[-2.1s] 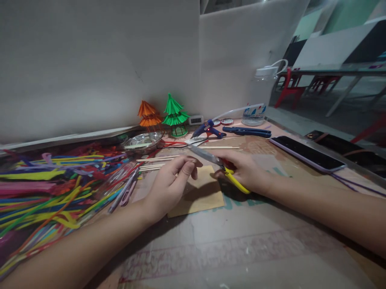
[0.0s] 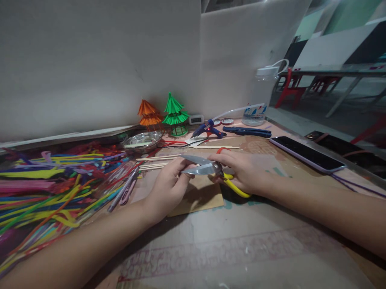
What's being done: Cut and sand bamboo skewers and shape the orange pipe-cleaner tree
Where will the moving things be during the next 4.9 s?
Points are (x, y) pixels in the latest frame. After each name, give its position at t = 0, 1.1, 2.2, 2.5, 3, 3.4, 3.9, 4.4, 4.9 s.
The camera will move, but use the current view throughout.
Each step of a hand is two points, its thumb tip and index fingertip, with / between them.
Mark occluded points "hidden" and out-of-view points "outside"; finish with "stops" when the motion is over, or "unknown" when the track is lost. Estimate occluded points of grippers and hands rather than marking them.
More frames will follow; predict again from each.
scissors with yellow and red handles: (219, 170) (223, 161) (227, 153) (227, 155) (227, 155) (227, 156) (213, 145) (208, 166) (209, 169)
bamboo skewer: (188, 165) (154, 148) hidden hidden hidden hidden hidden hidden hidden
bamboo skewer: (221, 139) (221, 139) (204, 141) (200, 141) (174, 122) (172, 123) (162, 143) (175, 159) (174, 162)
left hand: (192, 167)/(196, 173) (175, 147)/(181, 148) unknown
right hand: (213, 179)/(205, 161) (213, 169)/(210, 154) (219, 157)/(213, 150) (219, 156)/(216, 152) (217, 158)/(217, 156) (216, 156)/(215, 153) (198, 152)/(196, 137) (199, 175)/(194, 160) (198, 177)/(193, 162)

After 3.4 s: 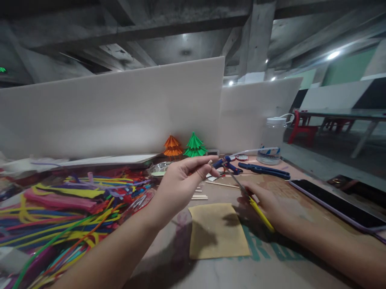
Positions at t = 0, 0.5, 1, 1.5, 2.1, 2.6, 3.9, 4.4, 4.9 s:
scissors with yellow and red handles: (249, 197) (238, 187) (231, 206) (232, 208) (230, 210) (232, 211) (231, 208) (230, 209) (232, 211)
bamboo skewer: (206, 166) (200, 182) (204, 195) (203, 198) (203, 201) (204, 201) (205, 194) (202, 199) (207, 199)
left hand: (210, 164)/(216, 157) (202, 182)/(208, 189) (209, 197)/(211, 201) (207, 201)/(210, 208) (208, 202)/(211, 211) (210, 203)/(209, 216) (208, 193)/(209, 202) (209, 199)/(215, 206) (208, 200)/(209, 212)
right hand: (238, 195)/(235, 192) (224, 191)/(221, 177) (222, 214)/(217, 197) (221, 216)/(216, 199) (221, 219)/(216, 198) (222, 221)/(217, 202) (221, 214)/(217, 195) (220, 218)/(215, 198) (222, 220)/(216, 201)

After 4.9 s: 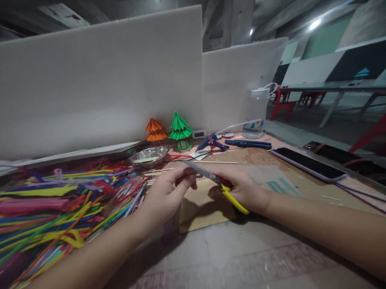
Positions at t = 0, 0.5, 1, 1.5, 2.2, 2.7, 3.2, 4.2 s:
scissors with yellow and red handles: (219, 183) (217, 179) (217, 183) (221, 162) (250, 156) (256, 153) (227, 166) (217, 180)
bamboo skewer: (192, 176) (189, 170) (187, 175) (154, 168) hidden hidden hidden hidden
bamboo skewer: (218, 162) (218, 162) (218, 162) (218, 162) (218, 162) (225, 160) (170, 145) (185, 176)
left hand: (193, 176)/(195, 187) (192, 171)/(196, 173) (192, 175)/(198, 172) (176, 163)/(183, 162) (199, 162)/(203, 162) (219, 154)/(220, 151) (177, 156)/(186, 153) (191, 176)/(197, 177)
right hand: (209, 193)/(203, 177) (207, 188)/(203, 170) (208, 192)/(202, 174) (211, 170)/(211, 163) (241, 158)/(238, 149) (244, 155)/(240, 146) (219, 170)/(215, 160) (208, 189)/(202, 174)

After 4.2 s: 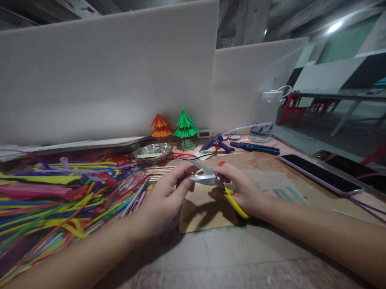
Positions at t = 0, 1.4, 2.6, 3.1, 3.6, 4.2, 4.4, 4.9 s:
scissors with yellow and red handles: (221, 183) (222, 165) (221, 168) (245, 161) (236, 175) (218, 185) stops
bamboo skewer: (192, 177) (170, 181) (181, 186) (208, 182) (208, 187) (190, 183) (191, 185) (192, 188)
left hand: (195, 177)/(200, 178) (170, 140)/(170, 147) (179, 179)/(196, 176) (191, 187)/(202, 181) (196, 190)/(201, 187) (185, 181)/(195, 170) (187, 186)/(199, 182) (186, 191)/(201, 184)
right hand: (211, 191)/(206, 175) (216, 171)/(215, 161) (215, 172)/(213, 161) (226, 165)/(225, 154) (219, 181)/(216, 173) (211, 193)/(208, 177) (211, 194)/(208, 177) (211, 195)/(208, 180)

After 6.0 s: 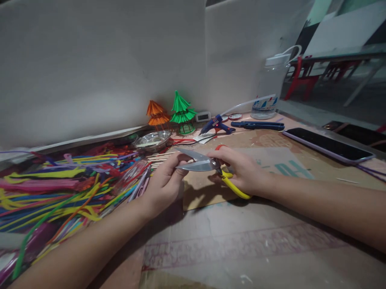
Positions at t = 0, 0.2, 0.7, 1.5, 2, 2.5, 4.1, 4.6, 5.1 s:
scissors with yellow and red handles: (217, 167) (217, 169) (217, 170) (220, 160) (217, 169) (220, 168) hidden hidden (235, 144)
bamboo skewer: (181, 166) (181, 168) (182, 170) (191, 162) (182, 167) (187, 165) hidden hidden hidden
left hand: (188, 163)/(195, 165) (191, 167)/(197, 165) (189, 170)/(196, 167) (188, 162)/(195, 168) (190, 165)/(192, 172) (190, 166)/(195, 169) (185, 161)/(184, 152) (161, 155)/(165, 154) (128, 164)/(124, 166)

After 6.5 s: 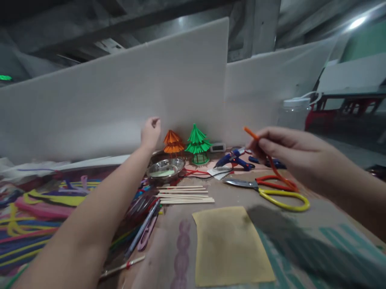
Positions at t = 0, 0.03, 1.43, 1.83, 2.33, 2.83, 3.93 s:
orange pipe cleaner: (270, 159) (272, 163) (265, 167) hidden hidden hidden hidden
orange pipe-cleaner tree: (173, 144) (173, 144) (229, 197) (233, 205) (238, 217) (242, 223) (244, 229)
left hand: (165, 118)/(163, 117) (165, 121)/(162, 119) (235, 147)/(224, 149) (244, 157)/(234, 157) (248, 173)/(250, 169) (259, 183)/(255, 179) (259, 189)/(256, 184)
right hand: (250, 143)/(249, 154) (253, 146)/(250, 156) (277, 168)/(267, 172) (276, 169)/(271, 172) (262, 177)/(254, 175) (266, 182)/(260, 184) (259, 188)/(249, 185)

